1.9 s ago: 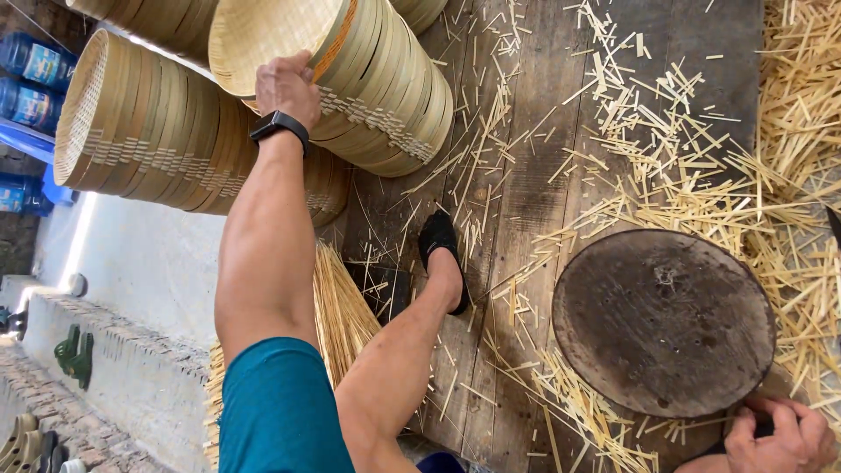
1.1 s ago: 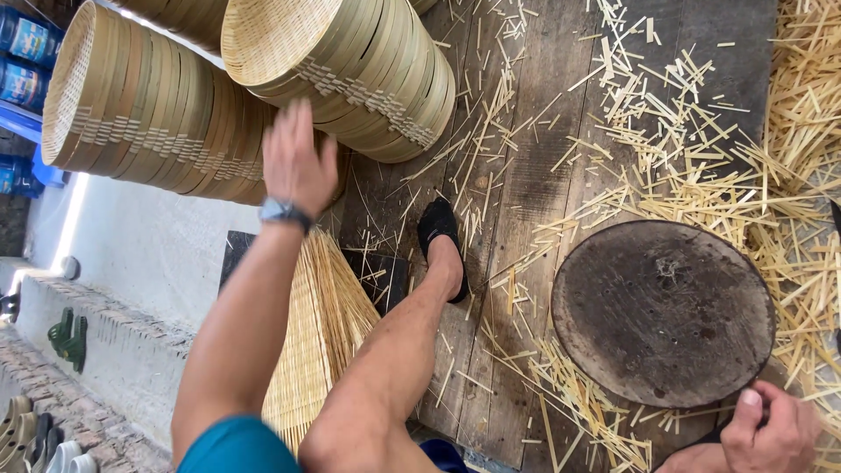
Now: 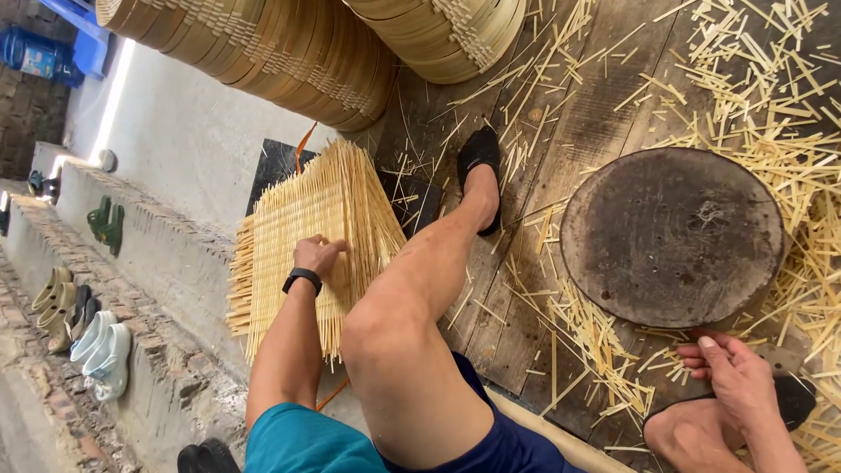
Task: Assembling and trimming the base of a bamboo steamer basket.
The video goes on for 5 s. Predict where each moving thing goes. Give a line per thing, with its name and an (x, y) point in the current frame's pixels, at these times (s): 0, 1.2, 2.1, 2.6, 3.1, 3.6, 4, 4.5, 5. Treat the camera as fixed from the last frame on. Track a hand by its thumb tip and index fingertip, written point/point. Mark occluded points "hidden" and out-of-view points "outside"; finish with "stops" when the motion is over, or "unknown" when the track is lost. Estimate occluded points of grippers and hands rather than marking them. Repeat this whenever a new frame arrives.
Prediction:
woven bamboo mat: (297, 263) (700, 234) (713, 242) stops
bamboo hoop: hidden hidden outside outside outside outside (830, 240) (802, 187) (701, 232)
left hand: (343, 244)/(325, 245) (616, 262)/(590, 215) (620, 326)/(683, 268) (611, 326)/(679, 261) (709, 300)/(720, 222) (691, 138)/(709, 168) (655, 112)/(643, 150) (600, 131)/(614, 154) (593, 199)/(588, 183)
right hand: (707, 340)/(696, 338) (760, 281)/(774, 273) outside unknown

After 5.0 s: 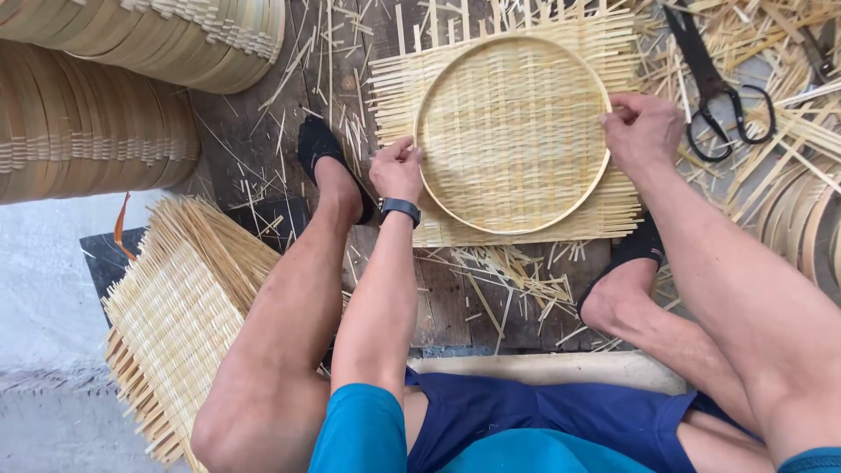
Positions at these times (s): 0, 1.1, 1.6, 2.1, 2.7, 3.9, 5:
bamboo hoop: (513, 134) (527, 121) (506, 149) (507, 143) (508, 155) (516, 147) (513, 148)
left hand: (418, 149)/(407, 137) (403, 135)/(403, 122) (414, 165)/(406, 160) (416, 167)/(407, 162) (414, 172)/(407, 166) (480, 61)/(482, 53) (477, 69)/(482, 59)
right hand: (608, 115)/(613, 100) (655, 69)/(640, 73) (595, 136)/(605, 114) (594, 136)/(608, 128) (597, 140)/(608, 133) (493, 237)/(482, 181) (461, 234)/(468, 186)

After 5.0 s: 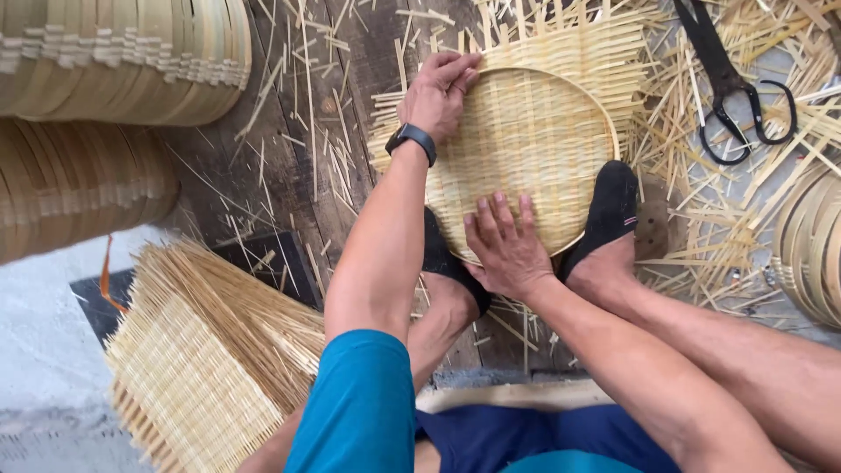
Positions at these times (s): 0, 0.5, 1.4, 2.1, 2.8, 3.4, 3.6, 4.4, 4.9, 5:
round wooden mold with two handles: hidden hidden hidden hidden hidden (535, 193) (535, 193) (519, 174) stops
woven bamboo mat: (520, 160) (507, 180) (508, 185) (478, 128) (507, 161) (535, 193) (535, 193) (519, 174) stops
bamboo hoop: (520, 164) (507, 184) (508, 186) (478, 128) (506, 161) (531, 193) (531, 193) (516, 175) stops
large black scissors: (727, 83) (727, 83) (727, 83) (727, 83) (727, 83) (727, 83) (727, 83) (692, 172) (637, 157) (641, 146)
left hand: (474, 83)/(479, 68) (477, 83)/(469, 90) (426, 108)/(421, 140) (360, 142)/(363, 146) (375, 165)/(398, 169) (427, 173)/(407, 167) (542, 155)/(451, 166) (553, 186)/(467, 119) (553, 182)/(472, 123) (554, 184)/(472, 125)
right hand: (469, 268)/(472, 219) (509, 85)/(507, 86) (549, 78)/(564, 114) outside (631, 143)/(638, 159) (689, 160)/(681, 156) (716, 154)/(751, 130) (669, 205)/(703, 203) (640, 188)/(663, 181) (655, 180)/(669, 170)

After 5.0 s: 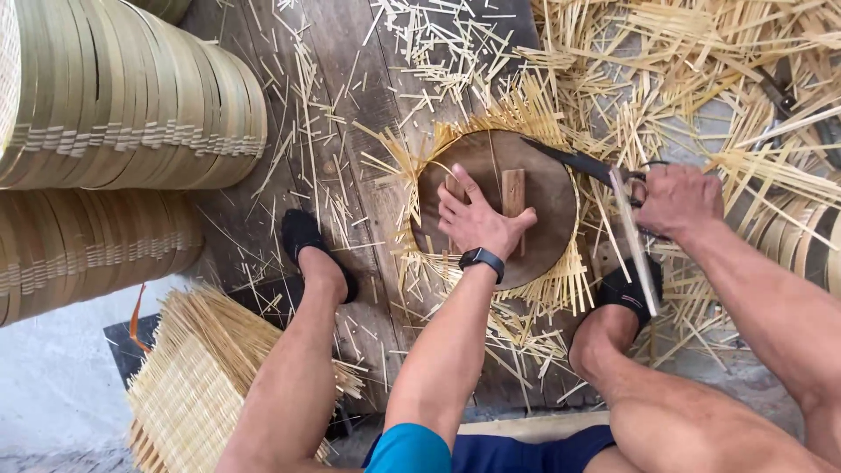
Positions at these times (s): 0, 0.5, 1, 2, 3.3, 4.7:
round wooden mold with two handles: (495, 210) (497, 219) (497, 239) (487, 231) stops
woven bamboo mat: (495, 210) (497, 219) (497, 239) (487, 231) stops
bamboo hoop: (495, 210) (497, 219) (497, 239) (487, 231) stops
large black scissors: (612, 177) (622, 171) (616, 189) (602, 180) (559, 168) (573, 174)
left hand: (531, 214)/(451, 163) (533, 241)/(470, 167) (517, 269)/(500, 177) (525, 279)/(525, 195) (535, 248)/(469, 197) (520, 275)/(478, 192)
right hand: (634, 208)/(649, 198) (638, 189)/(668, 187) (630, 191)/(657, 188) (623, 186)/(652, 180) (595, 181)/(614, 156) (597, 196)/(629, 169)

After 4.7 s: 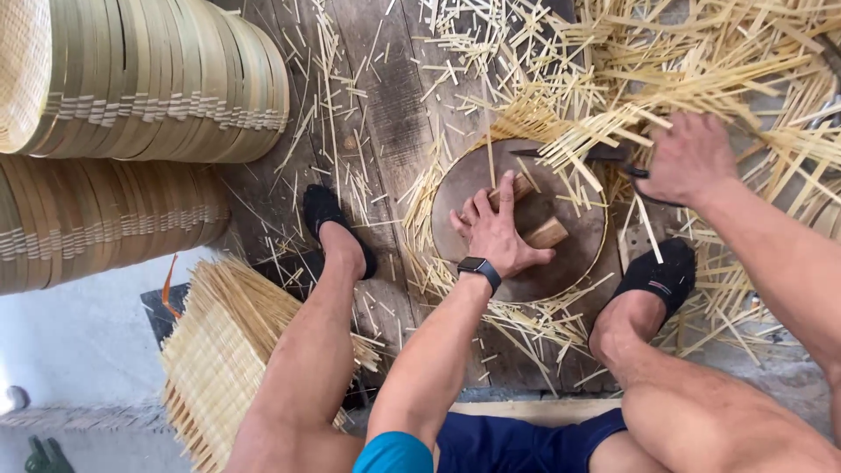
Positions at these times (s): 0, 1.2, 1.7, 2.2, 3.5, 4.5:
round wooden mold with two handles: (518, 221) (522, 228) (519, 236) (524, 237) (529, 242) (537, 222)
bamboo hoop: (518, 221) (521, 229) (517, 236) (524, 235) (532, 240) (536, 226)
large black scissors: (611, 155) (593, 149) (591, 157) hidden (749, 100) (749, 100)
left hand: (550, 261)/(508, 175) (562, 271)/(555, 192) (522, 297)/(569, 233) (557, 244)/(551, 175) (448, 213)/(445, 216) (468, 263)/(468, 268)
right hand: (636, 179)/(673, 150) (641, 179)/(664, 151) (619, 181)/(638, 141) unknown

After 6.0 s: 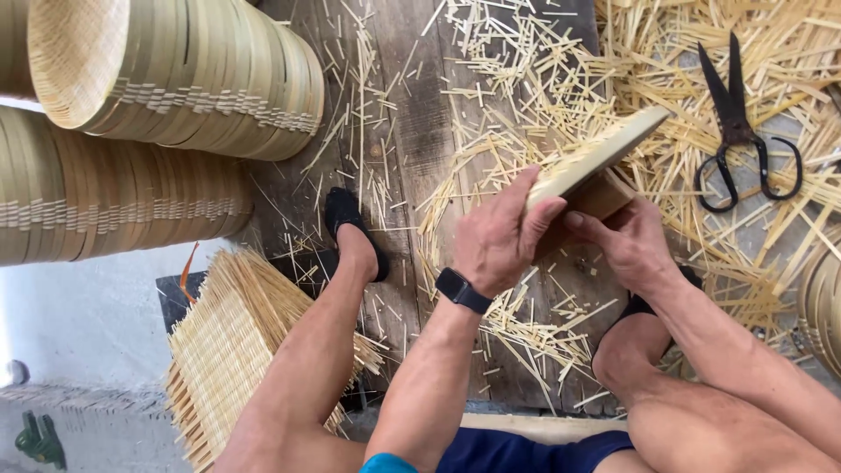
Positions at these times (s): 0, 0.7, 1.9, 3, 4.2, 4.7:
round wooden mold with two handles: (598, 194) (609, 259) (543, 197) hidden hidden hidden
woven bamboo mat: (589, 148) (473, 175) outside stops
bamboo hoop: (595, 158) (473, 175) outside stops
woven bamboo mat: (226, 361) (226, 361) (201, 367) (522, 210) (515, 199) (515, 199)
left hand: (553, 207)/(533, 165) (421, 235)/(435, 229) (323, 266)/(310, 227) (494, 306)/(518, 276) (518, 300)/(538, 231) (519, 307)/(536, 223)
right hand: (574, 220)/(572, 195) (660, 275)/(635, 253) (599, 235)/(581, 239) (615, 210)/(607, 194) (717, 176)/(749, 159) unknown

